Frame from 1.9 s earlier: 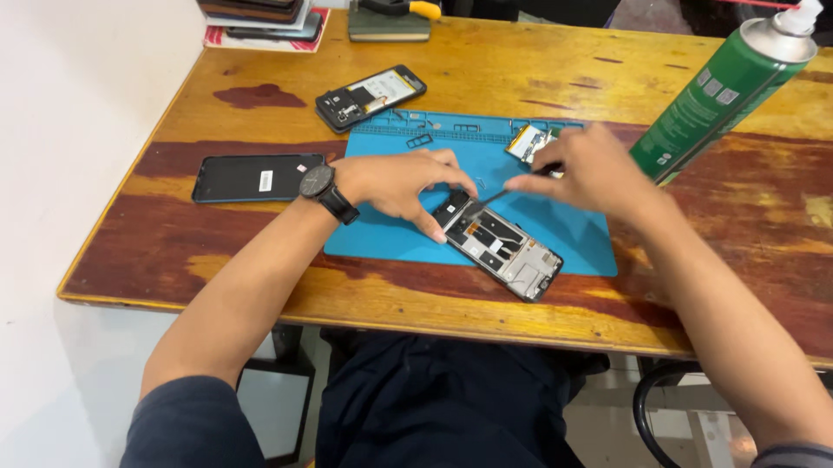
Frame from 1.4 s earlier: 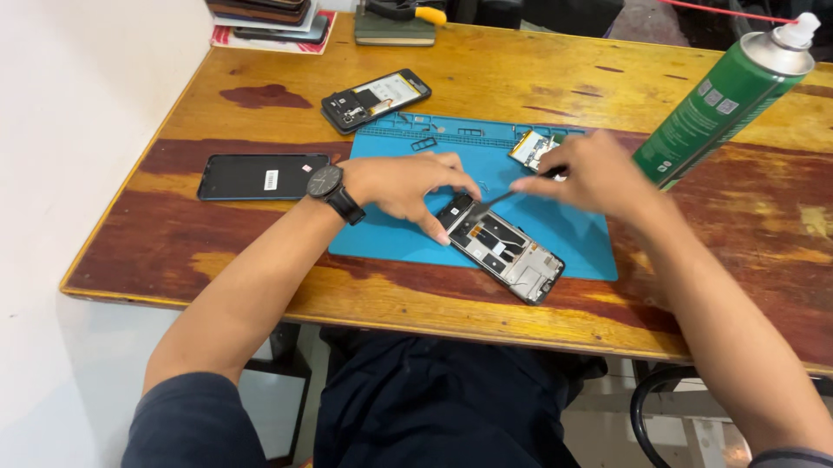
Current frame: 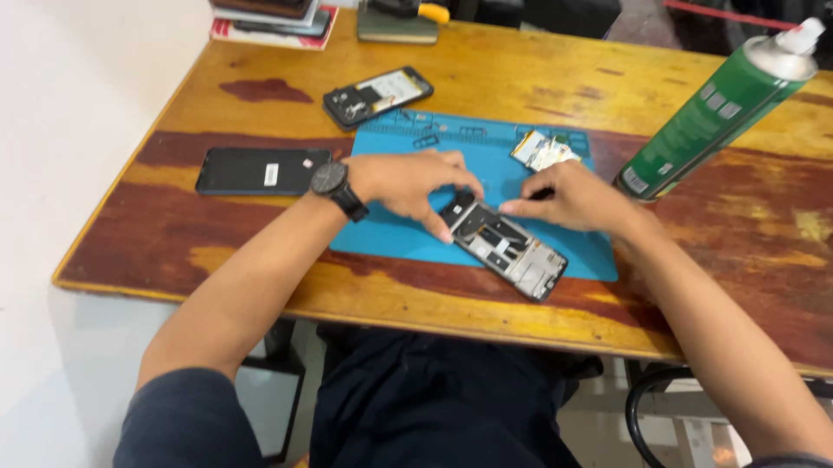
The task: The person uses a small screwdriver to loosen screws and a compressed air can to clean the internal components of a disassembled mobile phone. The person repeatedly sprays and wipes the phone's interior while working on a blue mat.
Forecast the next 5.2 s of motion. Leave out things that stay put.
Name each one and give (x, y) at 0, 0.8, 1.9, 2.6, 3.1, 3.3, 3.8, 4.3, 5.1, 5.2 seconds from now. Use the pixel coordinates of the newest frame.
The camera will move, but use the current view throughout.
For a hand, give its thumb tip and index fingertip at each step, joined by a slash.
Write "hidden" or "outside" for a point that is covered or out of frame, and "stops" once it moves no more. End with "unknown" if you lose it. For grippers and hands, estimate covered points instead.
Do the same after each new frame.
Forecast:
opened phone chassis with silver frame: (504, 247) (498, 247) (499, 247) (501, 231) (498, 233) (496, 235) (493, 237) (493, 233) stops
small black cleaning brush: (513, 204) (505, 208) (500, 215) (501, 195) (502, 208) (496, 217) (491, 208) (497, 202) stops
left hand: (442, 243)/(479, 199) (437, 245)/(475, 201) (441, 250)/(469, 204) (449, 262)/(446, 202) (448, 262)/(445, 201) (448, 262)/(444, 201) (445, 264)/(440, 202) (460, 271)/(448, 200) (456, 264)/(446, 197) (456, 264)/(446, 198)
right hand: (516, 205)/(535, 205) (511, 205)/(527, 201) (504, 220)/(530, 215) (503, 201)/(530, 200) (503, 218)/(527, 208) (508, 217)/(534, 213) (499, 207)/(525, 201) stops

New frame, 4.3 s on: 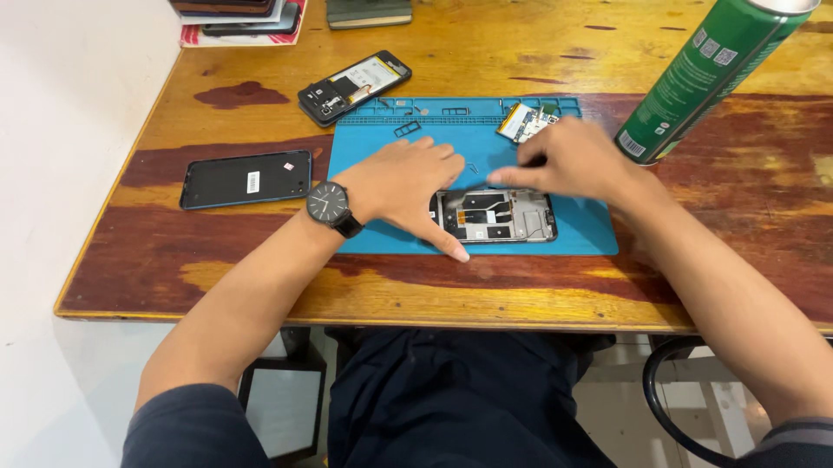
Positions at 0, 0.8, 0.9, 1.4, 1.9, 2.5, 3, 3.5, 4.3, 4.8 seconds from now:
opened phone chassis with silver frame: (488, 216) (487, 213) (491, 210) (489, 213) (488, 237) (493, 233) (493, 239) (492, 231) (484, 234) (485, 234)
small black cleaning brush: (492, 181) (489, 180) (495, 182) (498, 186) (495, 173) (509, 167) (509, 170) (516, 161) stops
left hand: (456, 261)/(438, 185) (451, 254)/(436, 183) (452, 253)/(435, 183) (453, 251)/(437, 184) (438, 231)/(479, 182) (443, 224)/(449, 202) (447, 225)/(458, 186) (446, 224)/(466, 178) (435, 231)/(470, 174) (431, 236)/(461, 178)
right hand: (496, 186)/(534, 183) (493, 185)/(536, 179) (497, 189)/(536, 182) (497, 191)/(526, 179) (510, 143)/(533, 148) (519, 143)/(535, 145) (520, 148)/(537, 152) (523, 140)/(538, 144) (524, 139)/(537, 139) (531, 132)/(551, 136)

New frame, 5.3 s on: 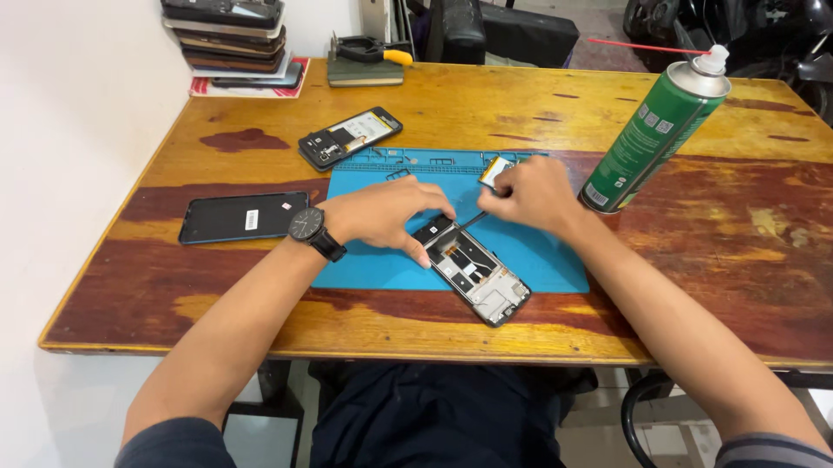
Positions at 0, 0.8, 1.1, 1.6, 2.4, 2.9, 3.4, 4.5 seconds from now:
small black cleaning brush: (476, 218) (485, 203) (474, 211) (484, 204) (471, 218) (471, 217) (476, 218) (475, 224)

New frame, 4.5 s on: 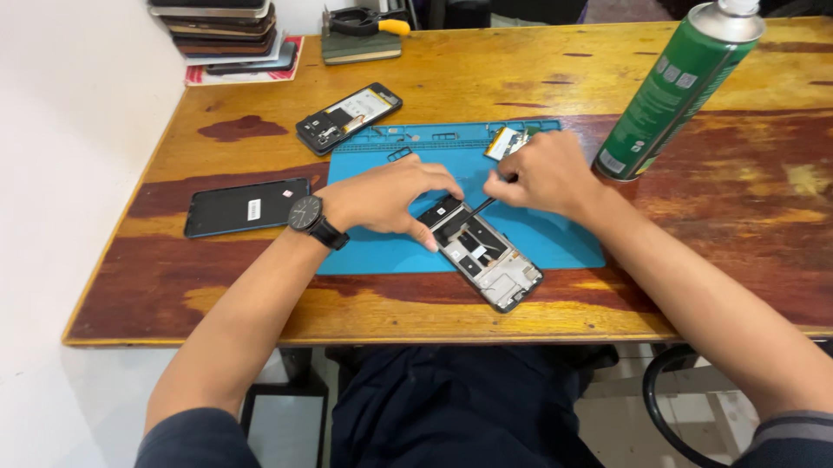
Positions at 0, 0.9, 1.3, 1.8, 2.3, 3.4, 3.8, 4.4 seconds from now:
small black cleaning brush: (485, 204) (491, 191) (485, 199) (486, 199) (500, 185) (502, 184) (504, 181) (491, 196)
right hand: (496, 174)/(516, 175) (498, 164)/(516, 168) (497, 172)/(517, 179) (496, 173)/(520, 180) (506, 164)/(524, 160) (507, 157)/(531, 163) (503, 162)/(520, 163) (496, 172)/(519, 177)

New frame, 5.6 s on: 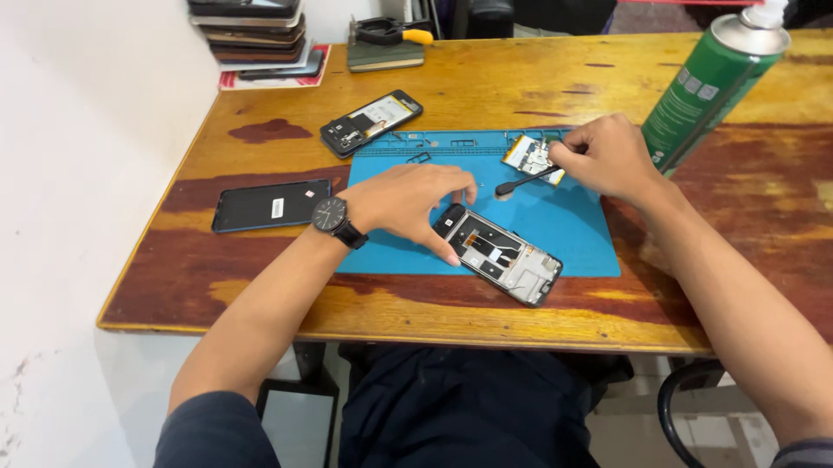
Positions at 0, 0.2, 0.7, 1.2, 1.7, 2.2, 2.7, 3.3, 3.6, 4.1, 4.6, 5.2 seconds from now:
opened phone chassis with silver frame: (497, 255) (491, 243) (495, 237) stops
small black cleaning brush: (538, 175) (535, 176) (504, 194) (498, 198) (504, 203) (508, 199) (502, 202) (500, 201) (500, 200) (506, 194) (511, 189) (499, 202)
right hand: (559, 148)/(575, 164) (549, 150)/(568, 165) (518, 163)/(538, 169) (509, 171)/(533, 179) (512, 173)/(530, 179) (512, 178)/(530, 179) (513, 169)/(536, 176) (513, 171)/(533, 176) (515, 170)/(538, 178) (515, 170)/(529, 173) (519, 163)/(536, 171) (507, 175)/(517, 179)

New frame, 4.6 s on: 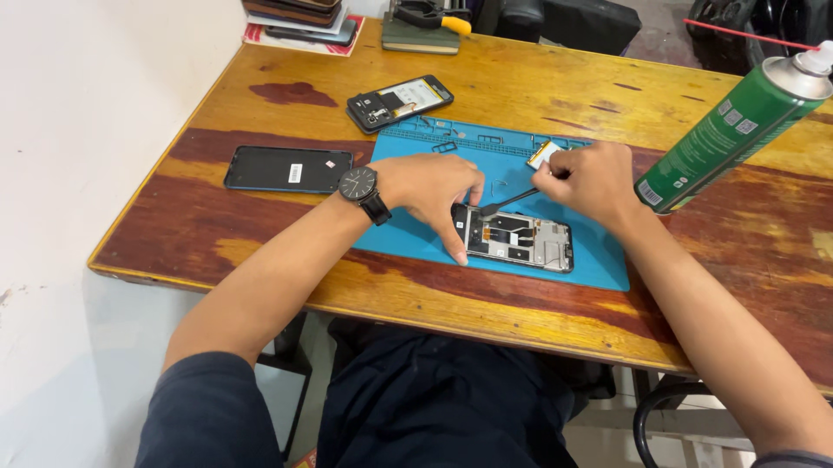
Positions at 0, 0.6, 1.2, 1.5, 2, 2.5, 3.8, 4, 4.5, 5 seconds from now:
small black cleaning brush: (525, 195) (513, 206) (507, 204) (504, 208) (495, 217) (512, 199) (507, 205) (510, 202) (499, 212) (507, 210)
right hand: (537, 171)/(551, 181) (526, 181)/(534, 186) (517, 177)/(542, 190) (505, 189)/(540, 198) (505, 198)/(531, 205) (516, 178)/(540, 192) (519, 179)/(536, 187) (516, 181)/(532, 188) (518, 180)/(537, 189) (514, 188)/(537, 195)

